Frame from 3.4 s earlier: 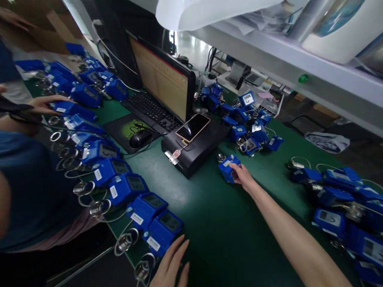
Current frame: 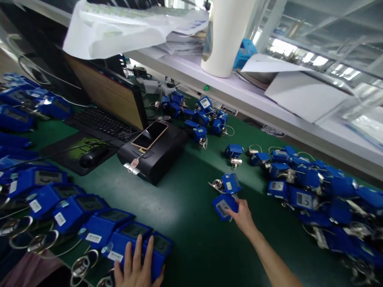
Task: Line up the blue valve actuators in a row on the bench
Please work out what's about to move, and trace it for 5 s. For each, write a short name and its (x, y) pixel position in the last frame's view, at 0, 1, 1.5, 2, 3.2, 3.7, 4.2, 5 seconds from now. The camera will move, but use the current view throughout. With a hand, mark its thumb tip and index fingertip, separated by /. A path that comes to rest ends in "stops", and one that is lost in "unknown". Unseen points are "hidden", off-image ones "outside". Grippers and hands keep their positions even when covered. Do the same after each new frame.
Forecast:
blue valve actuator: (230, 184) (244, 257) outside outside (195, 270) (178, 264) (172, 256) (172, 256)
blue valve actuator: (225, 207) outside outside outside outside outside outside outside
left hand: (159, 261)/(152, 240) (260, 265)/(249, 258) outside outside outside outside outside outside/(272, 278)
right hand: (228, 209)/(234, 200) outside/(279, 285) outside/(305, 280) outside outside/(200, 261) outside/(195, 259) outside/(323, 278) (302, 261)/(300, 269)

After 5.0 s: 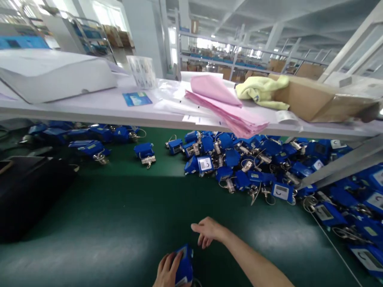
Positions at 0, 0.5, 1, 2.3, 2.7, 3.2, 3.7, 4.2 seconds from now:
blue valve actuator: (184, 265) hidden hidden (188, 270) (185, 271) (183, 274) (173, 280) (170, 279)
blue valve actuator: hidden hidden (227, 158) (232, 270) (234, 257) (216, 264) (198, 273) (199, 272)
right hand: (196, 222)/(198, 229) (220, 141)/(224, 136) (224, 165)/(230, 154) (236, 268)/(230, 250) (232, 256)/(230, 233) outside/(213, 245) outside/(200, 249) (208, 252)/(209, 267)

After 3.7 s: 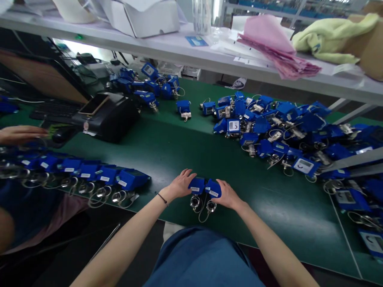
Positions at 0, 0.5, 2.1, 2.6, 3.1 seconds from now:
blue valve actuator: (197, 187) (195, 187) hidden hidden (172, 194)
blue valve actuator: (213, 189) (214, 190) hidden hidden (192, 197)
blue valve actuator: hidden hidden hidden (259, 116) (254, 141)
left hand: (191, 190)/(198, 176) (193, 171)/(188, 178) unknown
right hand: (212, 200)/(216, 179) (222, 181)/(220, 192) (217, 168)/(219, 169) (252, 123)/(265, 119) (249, 153)/(256, 144)

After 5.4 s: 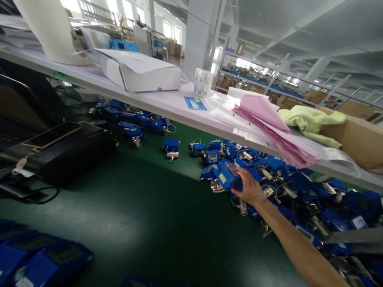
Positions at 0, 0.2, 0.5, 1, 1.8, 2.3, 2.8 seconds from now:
blue valve actuator: (227, 175) (220, 219) (209, 281) outside outside stops
blue valve actuator: (224, 176) (224, 176) (224, 176) (224, 176) (224, 176) (223, 174) (228, 199)
right hand: (233, 187)/(235, 172) (234, 232)/(228, 218) outside/(211, 274) outside (216, 283)/(221, 251) (226, 184)/(224, 165) (229, 213)/(231, 189)

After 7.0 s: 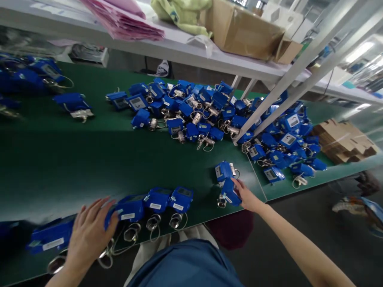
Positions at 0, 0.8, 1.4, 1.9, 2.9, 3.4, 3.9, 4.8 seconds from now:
blue valve actuator: (230, 192) (212, 193) (213, 190) (208, 204) (203, 198) stops
blue valve actuator: (224, 171) (224, 171) (220, 170) (229, 167) (243, 168) (246, 216) (246, 209) (235, 181)
right hand: (238, 202)/(233, 179) (215, 208)/(208, 180) (212, 175)/(217, 160) (227, 173)/(224, 158) (248, 162)/(242, 165) (234, 170)/(232, 169) (241, 210)/(241, 206) (227, 181)/(233, 178)

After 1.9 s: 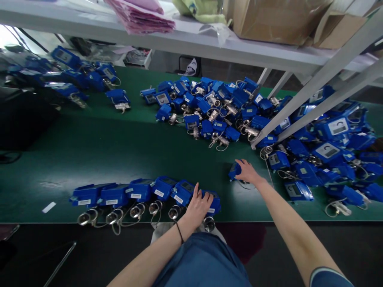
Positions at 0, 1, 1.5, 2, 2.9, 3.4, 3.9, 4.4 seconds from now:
blue valve actuator: (86, 197) (86, 197) (86, 197) (86, 197) (86, 197) (86, 197) (87, 200) (95, 204)
blue valve actuator: (210, 204) (205, 196) stops
blue valve actuator: (236, 171) (251, 174) (244, 230) (248, 222) (242, 187) (225, 191) (206, 199) (204, 206)
left hand: (207, 203)/(213, 196) (210, 208)/(215, 197) (237, 217)/(241, 204) (233, 212)/(239, 208) (205, 214)/(209, 204) (158, 222)/(163, 213) (72, 222)/(69, 206) (112, 213)/(100, 191)
right hand: (236, 176)/(237, 160) (262, 169)/(255, 171) (243, 175)/(242, 173) (245, 222)/(247, 217) (235, 186)/(243, 184) (229, 199)/(228, 188) (207, 196)/(212, 178) (159, 198)/(162, 185)

